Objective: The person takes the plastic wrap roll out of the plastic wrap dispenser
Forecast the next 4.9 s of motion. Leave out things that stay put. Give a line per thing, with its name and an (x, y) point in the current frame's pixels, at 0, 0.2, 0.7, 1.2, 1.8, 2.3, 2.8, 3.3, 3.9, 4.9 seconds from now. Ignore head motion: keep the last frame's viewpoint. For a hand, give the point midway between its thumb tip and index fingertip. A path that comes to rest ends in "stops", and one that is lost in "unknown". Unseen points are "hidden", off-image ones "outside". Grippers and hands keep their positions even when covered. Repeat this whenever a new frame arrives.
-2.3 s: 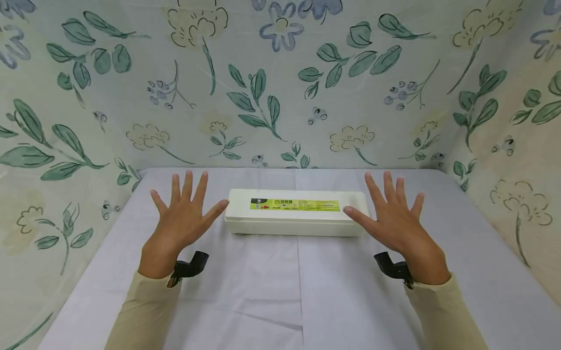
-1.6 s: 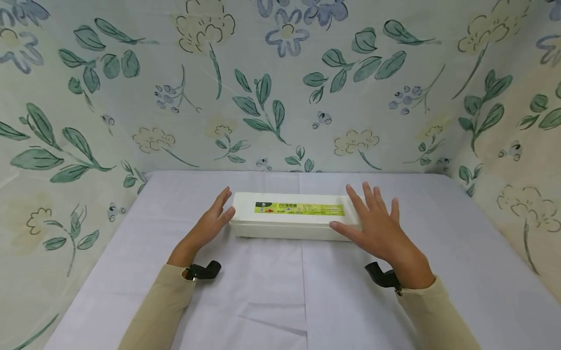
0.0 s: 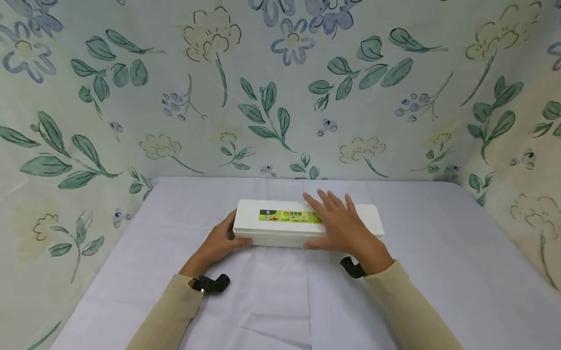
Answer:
white dispenser lid with yellow-green label: (308, 218) (308, 218) (308, 218) (308, 218) (308, 218) (308, 217) (309, 214) (310, 216) (323, 210) (370, 211)
right hand: (308, 220) (307, 221) (308, 221) (308, 222) (308, 222) (309, 221) (310, 218) (311, 219) (325, 213) (374, 216)

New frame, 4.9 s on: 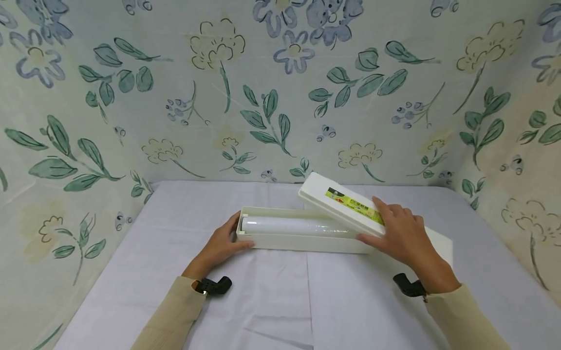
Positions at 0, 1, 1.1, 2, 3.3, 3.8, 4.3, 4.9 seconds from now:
white dispenser lid with yellow-green label: (369, 213) (409, 221) (413, 222) (436, 234) (463, 248) stops
right hand: (372, 218) (409, 221) (413, 222) (437, 237) (468, 253) (466, 255) (463, 252) (441, 238)

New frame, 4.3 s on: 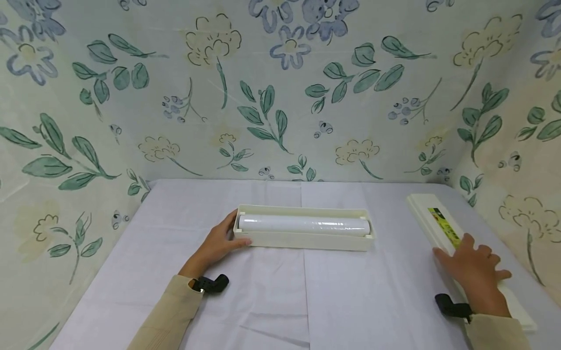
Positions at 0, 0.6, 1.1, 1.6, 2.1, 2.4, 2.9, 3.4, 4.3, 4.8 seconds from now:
right hand: (460, 248) (437, 234) (415, 218) (393, 210) (372, 215) (365, 215) (356, 222) (347, 223) stops

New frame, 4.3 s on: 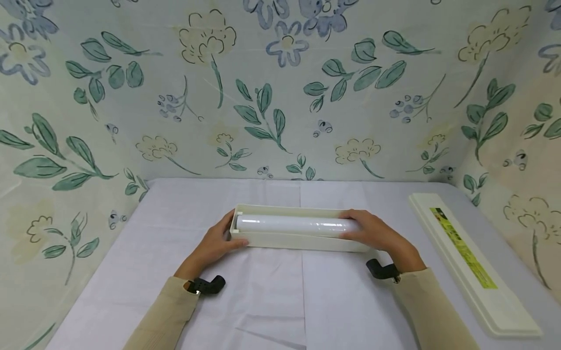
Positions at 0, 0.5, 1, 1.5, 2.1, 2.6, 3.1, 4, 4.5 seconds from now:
plastic wrap roll: (302, 226) (302, 225) (302, 225) (301, 225) (302, 225) (302, 225) (302, 223) (303, 216) (305, 213)

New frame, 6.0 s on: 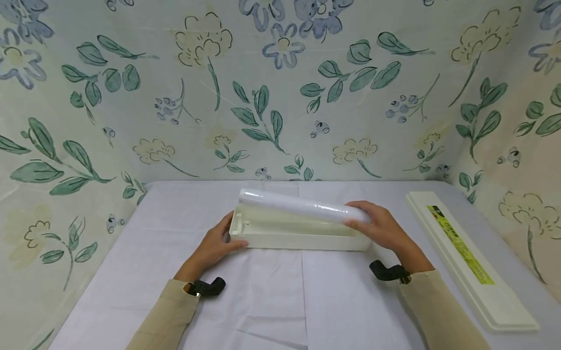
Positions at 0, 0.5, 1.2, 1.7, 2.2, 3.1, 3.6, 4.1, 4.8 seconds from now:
plastic wrap roll: (307, 207) (316, 202) (327, 194) (336, 192) (339, 192) (358, 194) (370, 198) (375, 199) (376, 203)
right hand: (351, 214) (360, 211) (369, 207) (376, 206) (380, 205) (399, 211) (409, 216) (414, 218) (415, 221)

